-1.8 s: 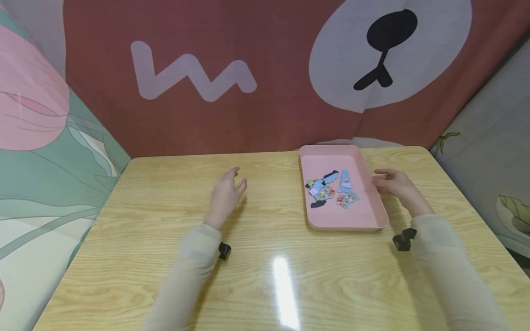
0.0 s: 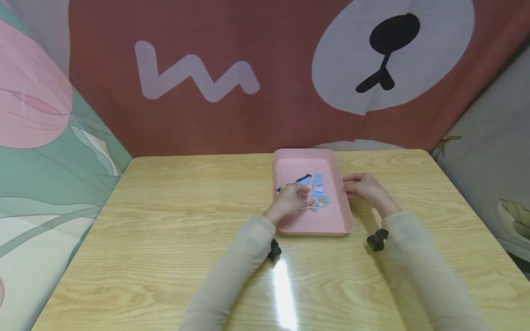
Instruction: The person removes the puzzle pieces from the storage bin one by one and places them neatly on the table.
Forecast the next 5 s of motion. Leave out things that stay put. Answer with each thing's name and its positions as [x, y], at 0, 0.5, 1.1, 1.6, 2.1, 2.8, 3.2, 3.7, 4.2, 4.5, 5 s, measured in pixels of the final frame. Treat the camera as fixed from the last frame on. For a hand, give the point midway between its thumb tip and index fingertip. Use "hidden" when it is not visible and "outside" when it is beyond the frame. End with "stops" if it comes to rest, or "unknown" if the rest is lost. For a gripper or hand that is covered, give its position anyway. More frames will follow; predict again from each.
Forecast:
tapered floral puzzle piece: [318, 202] [313, 202] [309, 202] [310, 203] [300, 187] [244, 170] [237, 173] [234, 175] [234, 178] stops
left hand: [311, 198] [311, 202] [309, 205] [309, 203] [296, 188] [243, 171] [234, 176] [232, 177] stops

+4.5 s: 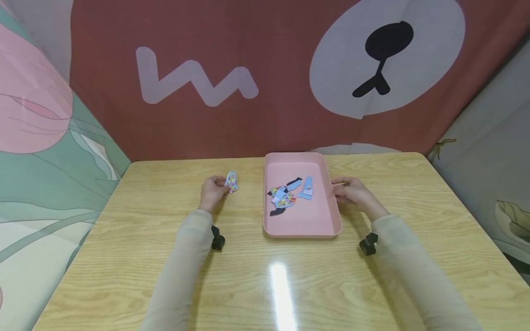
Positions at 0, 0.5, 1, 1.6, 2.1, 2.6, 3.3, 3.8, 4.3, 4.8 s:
left hand: [230, 184] [229, 184] [239, 178] [279, 178] [293, 190] [291, 196] [291, 202] [294, 203] [294, 203] [291, 194]

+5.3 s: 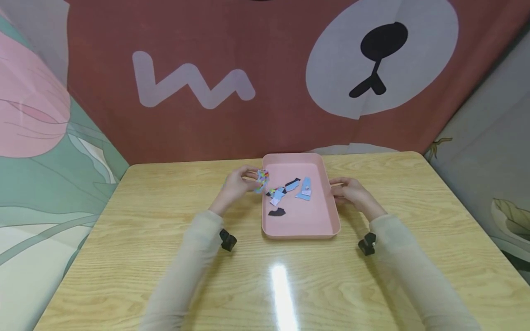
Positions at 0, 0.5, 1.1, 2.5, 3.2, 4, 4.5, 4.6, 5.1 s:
curved floral puzzle piece: [262, 180] [228, 173] [213, 181] [213, 186] stops
left hand: [262, 177] [227, 170] [211, 178] [210, 184] [208, 185] [238, 173] [267, 181] [271, 184] [287, 197]

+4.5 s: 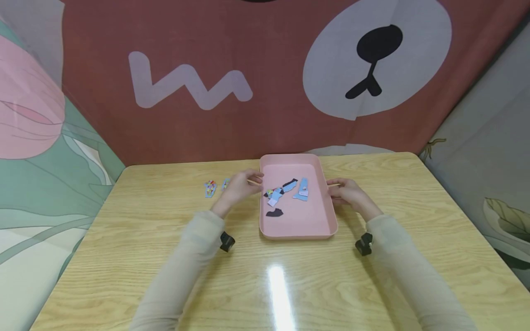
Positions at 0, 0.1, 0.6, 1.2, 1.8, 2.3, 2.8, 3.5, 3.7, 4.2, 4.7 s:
small blue puzzle piece with black back: [275, 212] [275, 212] [275, 212] [275, 212] [277, 214] [279, 212] [280, 213] [282, 204] [280, 196] [269, 185] [258, 181]
left hand: [265, 182] [269, 184] [284, 198] [287, 205] [284, 209] [283, 214] [282, 215] [288, 207] [284, 200] [276, 186] [265, 185]

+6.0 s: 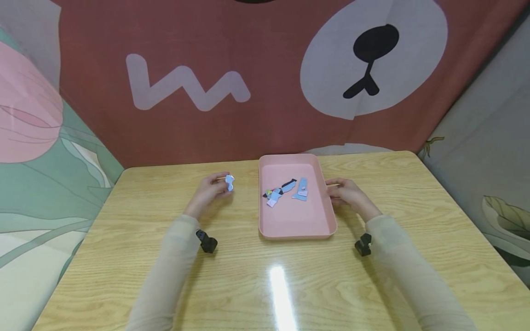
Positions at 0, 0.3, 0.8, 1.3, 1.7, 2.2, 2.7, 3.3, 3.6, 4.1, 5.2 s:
small blue puzzle piece with black back: [229, 182] [213, 179] [198, 184] [195, 188] [194, 189] stops
left hand: [230, 178] [211, 177] [198, 183] [195, 187] [195, 189] [193, 189] [200, 183] [251, 175] [274, 179] [281, 186] [279, 198]

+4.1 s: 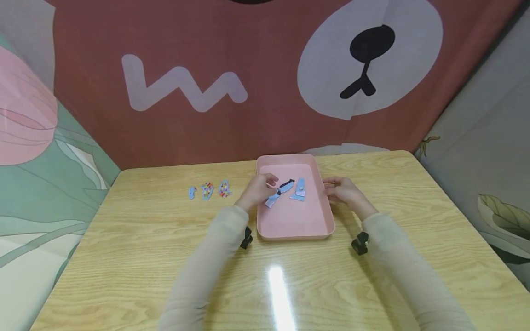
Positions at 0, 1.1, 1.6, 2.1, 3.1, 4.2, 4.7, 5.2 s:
blue and lilac rectangular puzzle piece: [272, 200] [272, 200] [273, 199] [275, 197] [260, 181] [205, 177] [187, 185] [181, 189]
left hand: [279, 186] [277, 198] [279, 198] [279, 196] [264, 181] [207, 173] [186, 181] [180, 187]

